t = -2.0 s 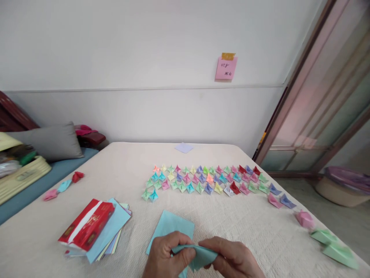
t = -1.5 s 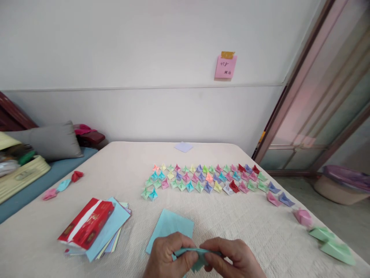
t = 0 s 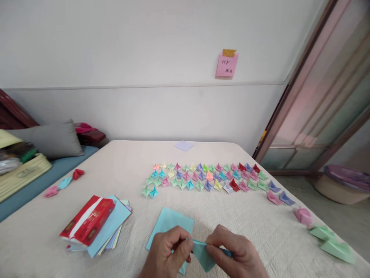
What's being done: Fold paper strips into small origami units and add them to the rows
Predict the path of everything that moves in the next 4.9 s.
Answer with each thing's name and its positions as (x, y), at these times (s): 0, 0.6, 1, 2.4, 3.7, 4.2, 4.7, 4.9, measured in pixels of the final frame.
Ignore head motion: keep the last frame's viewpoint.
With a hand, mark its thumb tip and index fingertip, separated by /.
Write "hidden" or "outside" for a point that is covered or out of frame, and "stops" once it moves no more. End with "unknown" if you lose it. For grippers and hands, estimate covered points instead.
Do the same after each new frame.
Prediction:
folded light blue origami paper: (203, 254) (201, 261) (201, 269) (191, 231) (202, 252) (199, 245) stops
left hand: (194, 240)/(192, 254) (191, 232)/(188, 258) (200, 255)/(193, 261) (189, 230)/(189, 241) (197, 239)/(198, 248) (199, 246)/(190, 240) (202, 258)/(195, 232) (202, 262)/(197, 236)
right hand: (206, 243)/(208, 259) (202, 246)/(210, 263) (200, 254)/(205, 269) (210, 232)/(211, 232) (205, 239)/(210, 250) (201, 244)/(212, 244) (203, 248)/(206, 238) (200, 248)/(204, 242)

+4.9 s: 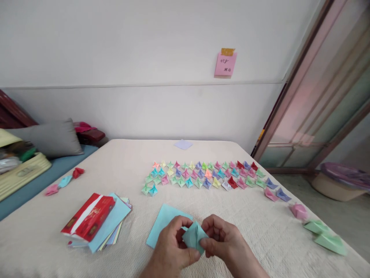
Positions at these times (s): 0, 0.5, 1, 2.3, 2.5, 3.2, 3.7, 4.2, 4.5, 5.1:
folded light blue origami paper: (195, 236) (196, 255) (197, 236) (198, 236) (197, 234) (198, 230) (196, 233) (197, 231) (194, 234) (197, 231)
left hand: (200, 254)/(195, 230) (196, 233)/(190, 249) (196, 236)/(191, 231) (192, 239)/(195, 248) (193, 238)/(196, 248) (198, 243)/(192, 240) (195, 235)/(190, 247) (198, 234)/(197, 240) (196, 240)/(191, 246) (196, 230)/(196, 239)
right hand: (199, 241)/(203, 235) (195, 241)/(201, 250) (202, 235)/(204, 226) (204, 243)/(204, 246) (205, 245)/(204, 247) (201, 234)/(209, 231) (203, 231)/(209, 230) (204, 229)/(211, 229) (197, 240)/(204, 234) (204, 231)/(210, 226)

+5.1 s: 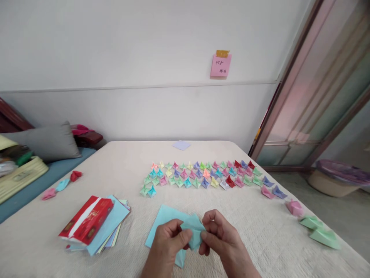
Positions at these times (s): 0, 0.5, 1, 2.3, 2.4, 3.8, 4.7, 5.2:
folded light blue origami paper: (194, 230) (193, 224) (197, 234) (195, 243) (193, 240) (195, 245) (191, 241) (192, 233)
left hand: (193, 229)/(194, 238) (183, 234)/(189, 226) (192, 233)/(189, 227) (191, 245)/(192, 240) (196, 248)/(190, 227) (188, 233)/(193, 251) (187, 227)/(192, 235) (198, 240)/(197, 249)
right hand: (201, 230)/(206, 225) (198, 226)/(192, 230) (202, 241)/(202, 241) (201, 245)/(202, 259) (200, 245)/(201, 257) (198, 240)/(204, 251) (197, 234)/(201, 245) (201, 228)/(205, 240)

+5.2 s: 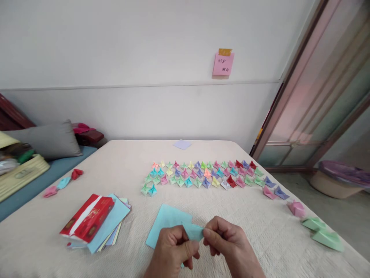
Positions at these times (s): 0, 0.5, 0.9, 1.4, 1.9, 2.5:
folded light blue origami paper: (194, 232) (199, 240) (201, 241) (198, 243) (201, 241) (198, 243)
left hand: (200, 240)/(198, 249) (200, 244)/(193, 260) (194, 226)/(198, 232) (200, 237)/(196, 237) (198, 233)/(199, 240) (200, 238)/(191, 241)
right hand: (203, 228)/(207, 240) (202, 245)/(205, 244) (205, 234)/(206, 243) (200, 237)/(203, 244) (200, 234)/(207, 244) (197, 237)/(205, 245)

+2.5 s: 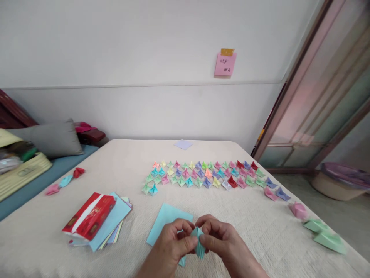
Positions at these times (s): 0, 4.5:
folded light blue origami paper: (199, 242) (211, 222)
left hand: (201, 238)/(193, 240) (197, 214)/(198, 214)
right hand: (198, 237)/(206, 244) (215, 216)/(217, 226)

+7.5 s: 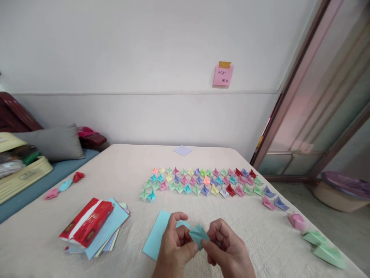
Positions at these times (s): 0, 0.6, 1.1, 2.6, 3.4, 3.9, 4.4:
folded light blue origami paper: (199, 236) (209, 259) (203, 249) (200, 245) (202, 247) (196, 251) (197, 249)
left hand: (200, 241)/(189, 220) (209, 272)/(209, 230) (201, 248)/(199, 247) (209, 253)/(202, 251) (203, 249)/(201, 258) (199, 248)/(194, 269) (194, 234)/(191, 260)
right hand: (201, 237)/(212, 241) (206, 276)/(202, 257) (203, 257)/(203, 257) (207, 254)/(204, 264) (202, 247)/(208, 260) unknown

